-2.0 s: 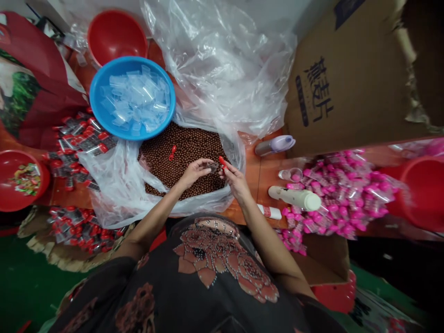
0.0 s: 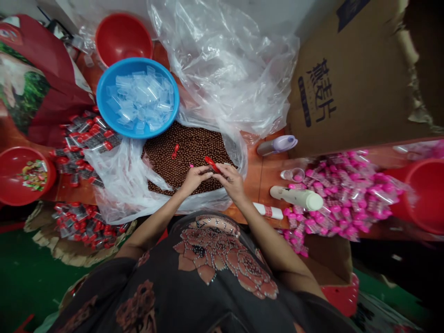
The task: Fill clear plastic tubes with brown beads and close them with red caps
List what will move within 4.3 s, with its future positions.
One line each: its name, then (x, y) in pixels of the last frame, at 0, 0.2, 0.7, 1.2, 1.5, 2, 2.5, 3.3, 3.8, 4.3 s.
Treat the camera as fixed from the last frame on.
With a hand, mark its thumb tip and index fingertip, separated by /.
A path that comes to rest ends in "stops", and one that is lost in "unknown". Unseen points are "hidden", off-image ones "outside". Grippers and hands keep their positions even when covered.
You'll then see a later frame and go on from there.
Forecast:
clear plastic tube: (210, 170) (210, 172) (212, 175) (213, 172) (212, 173) (209, 178) (208, 182) (203, 189) (159, 171) hidden
red cap: (211, 164) (211, 166) (210, 162) (214, 162) (213, 166) (208, 170) (205, 172) (203, 182) (158, 165) hidden
clear plastic tube: (226, 168) (226, 168) (226, 168) (226, 168) (226, 168) (226, 168) (226, 168) (226, 168) (226, 168) (210, 167)
left hand: (214, 175)/(217, 169) (215, 177)/(216, 170) (214, 168)/(218, 167) (215, 169)/(219, 168) (216, 175)/(218, 171) (213, 179)/(216, 176) (202, 167)/(211, 173) (204, 175)/(209, 182) (152, 159)/(161, 162) (143, 149)/(143, 144)
right hand: (215, 174)/(214, 165) (218, 173)/(215, 167) (210, 184)/(213, 162) (222, 172)/(216, 166) (222, 173)/(216, 168) (215, 180)/(210, 173) (207, 189)/(208, 172) (200, 195)/(201, 178) (199, 180)/(200, 166) (207, 168)/(207, 163)

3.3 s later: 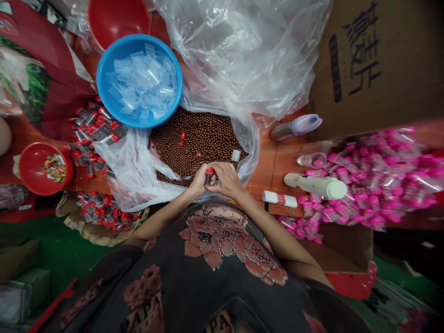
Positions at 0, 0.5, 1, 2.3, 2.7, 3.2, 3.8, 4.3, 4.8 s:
clear plastic tube: (211, 179) (165, 162) hidden hidden hidden hidden hidden hidden hidden
red cap: (210, 171) (164, 155) hidden hidden hidden hidden hidden hidden hidden
clear plastic tube: (236, 155) (236, 155) (217, 154) (196, 146) (206, 146) (210, 153) (217, 155) (215, 159) (221, 162)
red cap: (182, 140) (182, 140) (182, 140) (230, 161) (234, 164) (230, 148) (238, 146) (221, 152) (219, 150)
left hand: (211, 164)/(217, 171) (157, 149)/(167, 152) (147, 139)/(147, 134) (199, 149)/(201, 147) (207, 148)/(208, 143) (210, 157)/(210, 149) (217, 161)/(220, 153) (221, 164)/(223, 157) (218, 154)/(220, 156)
right hand: (208, 185)/(208, 167) (206, 169)/(207, 155) (214, 156)/(215, 151) (228, 161)/(233, 158) (231, 166)/(233, 162) (230, 155)/(229, 147) (235, 151)/(236, 143) (225, 160)/(221, 150) (216, 170)/(222, 149)

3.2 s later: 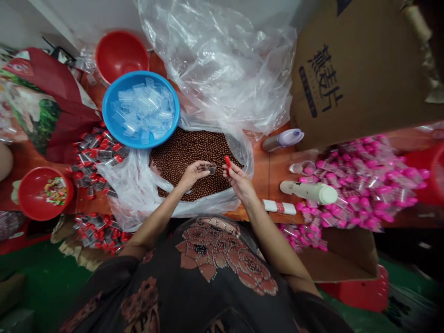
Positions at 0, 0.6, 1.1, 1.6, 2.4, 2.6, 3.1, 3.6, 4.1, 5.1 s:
clear plastic tube: (210, 168) (217, 170) (215, 174) (220, 176) (215, 187) (215, 188) (206, 191) (132, 123) (137, 122) (131, 122)
red cap: (228, 163) (235, 161) (219, 168) (218, 166) (214, 179) (215, 181) (206, 183) (124, 121) (129, 124) hidden
left hand: (210, 172)/(210, 164) (217, 176)/(218, 168) (220, 179)/(222, 171) (218, 169)/(219, 170) (214, 174)/(221, 177) (213, 173)/(219, 183) (201, 178)/(210, 185) (137, 139)/(143, 139) (168, 186)/(166, 183) (136, 130)/(139, 123)
right hand: (228, 170)/(226, 161) (232, 166)/(232, 159) (224, 175)/(220, 166) (216, 184)/(220, 164) (213, 194)/(215, 174) (213, 194)/(215, 177) (207, 201)/(209, 179) (220, 195)/(216, 185) (221, 198)/(216, 189) (224, 200)/(219, 198)

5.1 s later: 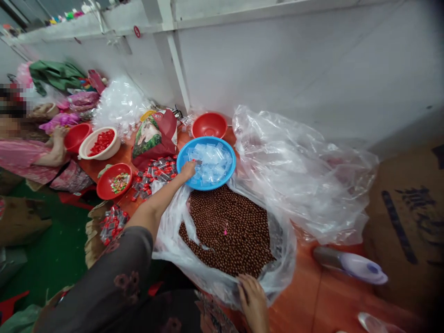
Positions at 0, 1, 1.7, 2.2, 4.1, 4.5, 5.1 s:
white plastic bag of brown beads: (225, 233) (224, 233) (227, 222) (228, 221) (238, 222) (235, 219) (232, 221)
left hand: (196, 169)/(201, 166) (159, 200)/(155, 194) (169, 208)/(168, 204) (169, 198)/(173, 199) (173, 230)/(173, 214) (173, 231)/(179, 229) (174, 208)/(180, 201)
right hand: (241, 286)/(235, 278) (208, 188)/(212, 187) (182, 175)/(188, 171) (182, 189)/(188, 179) (190, 200)/(186, 188) (171, 189)/(179, 174) (178, 198)/(173, 191)

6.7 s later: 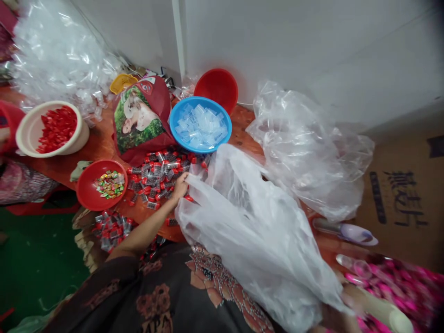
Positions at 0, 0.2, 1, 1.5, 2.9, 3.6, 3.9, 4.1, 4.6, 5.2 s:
blue basin of empty tubes: (201, 124) (201, 124) (201, 124) (201, 124) (156, 182) (168, 206) (169, 199) (169, 199) (178, 195) (171, 192)
white plastic bag of brown beads: (250, 231) (243, 219) (241, 214) (232, 209) (255, 216) stops
left hand: (190, 180)/(193, 177) (199, 190)/(202, 189) (208, 203)/(217, 206) (209, 180)/(213, 171) (133, 216)/(134, 208) (145, 223)/(144, 221) (138, 200)/(131, 193) (170, 160)/(171, 153) (200, 148)/(201, 146) (173, 172)/(177, 164)

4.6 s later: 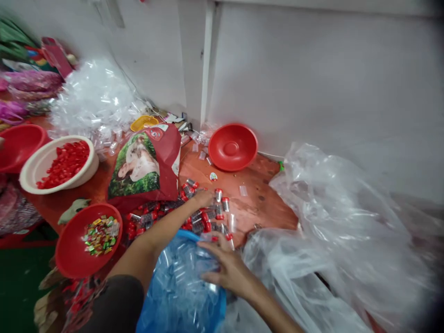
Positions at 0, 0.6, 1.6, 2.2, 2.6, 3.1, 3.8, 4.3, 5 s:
blue basin of empty tubes: (182, 287) (172, 281) (168, 285) (169, 284) (170, 284) (180, 265) (226, 244) (220, 243) (220, 243)
empty red bowl: (233, 147) (233, 147) (233, 147) (233, 147) (233, 147) (233, 147) (231, 148) (271, 171) (271, 171)
clear plastic tube: (232, 222) (232, 222) (226, 233) (209, 262) hidden hidden hidden hidden hidden
left hand: (214, 202)/(216, 199) (179, 254)/(186, 237) (134, 287)/(130, 278) (132, 297)/(131, 286) (131, 300)/(132, 290) (137, 280)/(140, 275) (188, 236)/(188, 225) (216, 167)/(204, 150) (221, 151)/(221, 145)
right hand: (203, 278)/(198, 245) (237, 199)/(235, 195) (222, 253)/(224, 228) (218, 258)/(215, 239) (218, 237)/(213, 225) (231, 230)/(228, 216) (246, 158)/(247, 163) (274, 196)/(272, 192) (266, 197)/(265, 195)

